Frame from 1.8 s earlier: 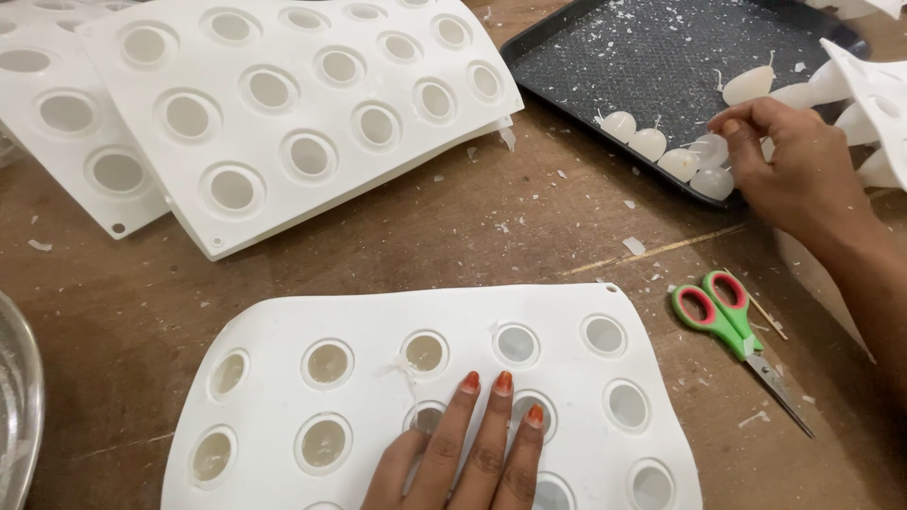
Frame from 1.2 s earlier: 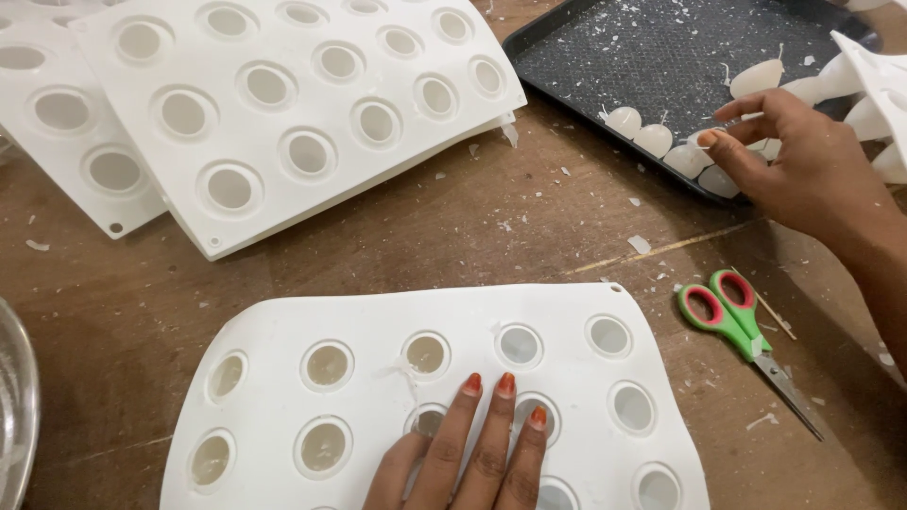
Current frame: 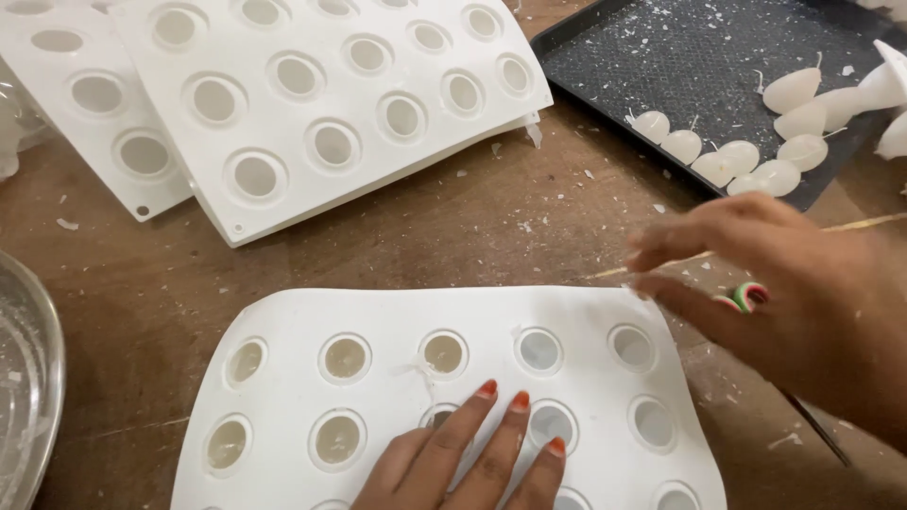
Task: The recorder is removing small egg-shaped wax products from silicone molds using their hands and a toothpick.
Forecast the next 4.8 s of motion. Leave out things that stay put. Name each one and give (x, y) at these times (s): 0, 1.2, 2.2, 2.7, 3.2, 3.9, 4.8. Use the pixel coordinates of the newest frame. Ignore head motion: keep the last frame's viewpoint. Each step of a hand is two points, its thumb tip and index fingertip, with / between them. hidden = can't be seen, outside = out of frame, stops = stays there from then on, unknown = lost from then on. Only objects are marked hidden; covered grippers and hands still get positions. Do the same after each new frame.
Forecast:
white silicone mold with wax-filled cavities: (445, 422) (469, 458) (504, 479) (497, 473) stops
left hand: (532, 476)/(536, 432) (413, 415)/(361, 350) (466, 459)/(478, 427) (459, 453)/(443, 415) (481, 467)/(465, 454) (490, 479)/(466, 448) (490, 459)/(457, 433)
right hand: (666, 280)/(664, 243) (621, 353)/(597, 291) (503, 399)/(479, 322) (504, 431)/(482, 358) (502, 455)/(481, 410) (505, 443)/(490, 413) (516, 437)/(494, 402)

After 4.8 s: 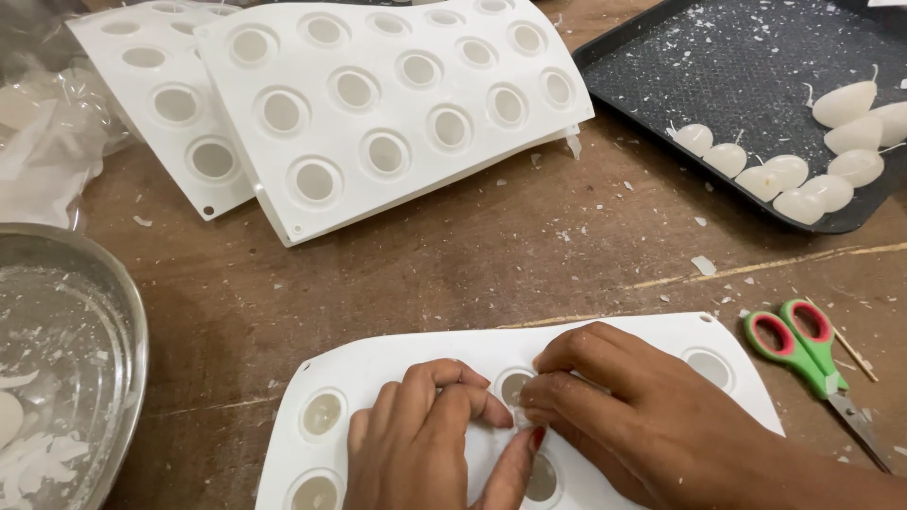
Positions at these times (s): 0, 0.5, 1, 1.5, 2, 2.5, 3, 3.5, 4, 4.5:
white silicone mold with wax-filled cavities: (533, 465) (533, 465) (533, 465) (533, 465) (534, 478) (532, 499) (532, 500) (536, 502) (545, 501) (551, 505)
small white wax egg candle: (517, 390) (517, 390) (517, 390) (517, 390) (517, 390) (526, 421) (535, 449) (543, 476) (554, 495) outside
left hand: (525, 453)/(493, 427) (526, 434)/(506, 437) (542, 470)/(526, 468) outside (517, 453)/(481, 343) (516, 467)/(488, 426) (512, 463)/(490, 424) (494, 454)/(503, 462) (465, 480)/(511, 479) (481, 484)/(519, 493)
right hand: (552, 432)/(530, 397) (542, 439)/(513, 399) (539, 465)/(519, 404) (549, 462)/(533, 419) (543, 455)/(521, 348) (549, 480)/(526, 376) (553, 484)/(550, 436) (576, 475)/(564, 454) (584, 470)/(576, 466) (582, 472)/(569, 482)

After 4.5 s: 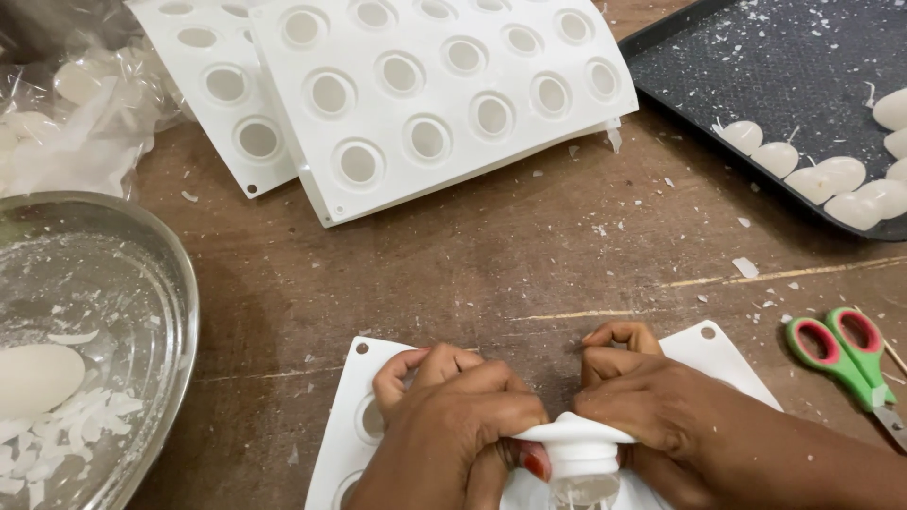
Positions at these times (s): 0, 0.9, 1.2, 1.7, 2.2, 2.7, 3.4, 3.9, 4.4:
white silicone mold with wax-filled cavities: (571, 476) (565, 475) (561, 474) (558, 470) (555, 470) (556, 470) (555, 469) (549, 459) (549, 459)
small white wax egg candle: (584, 483) (573, 477) (566, 451) (563, 432) (572, 440) (606, 408) (612, 359) (848, 101) (905, 114)
left hand: (503, 451)/(540, 462) (478, 443)/(532, 446) (492, 425)/(522, 418) (499, 427)/(510, 407) (537, 413)/(514, 406) (516, 395)/(504, 350) (540, 435)/(528, 412) (531, 442)/(520, 406) (532, 440)/(524, 405)
right hand: (604, 448)/(591, 456) (597, 455)/(584, 452) (591, 447)/(562, 379) (586, 483)/(571, 402) (575, 488)/(564, 403) (614, 456)/(595, 373) (612, 406)/(579, 344) (823, 153)/(875, 94) outside/(901, 90)

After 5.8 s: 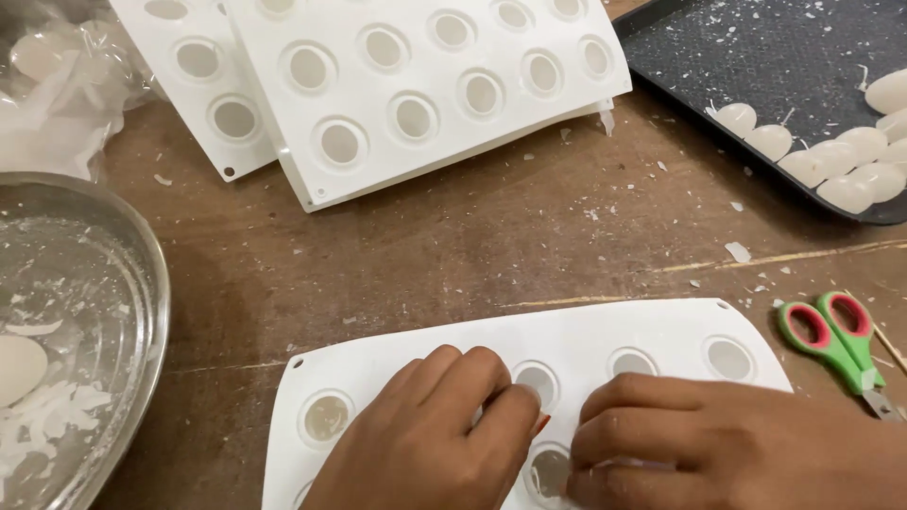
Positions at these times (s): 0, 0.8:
white silicone mold with wax-filled cavities: (546, 462) (540, 431)
left hand: (536, 433)/(518, 414) (545, 436)/(546, 360)
right hand: outside/(579, 477) (628, 499)/(577, 412)

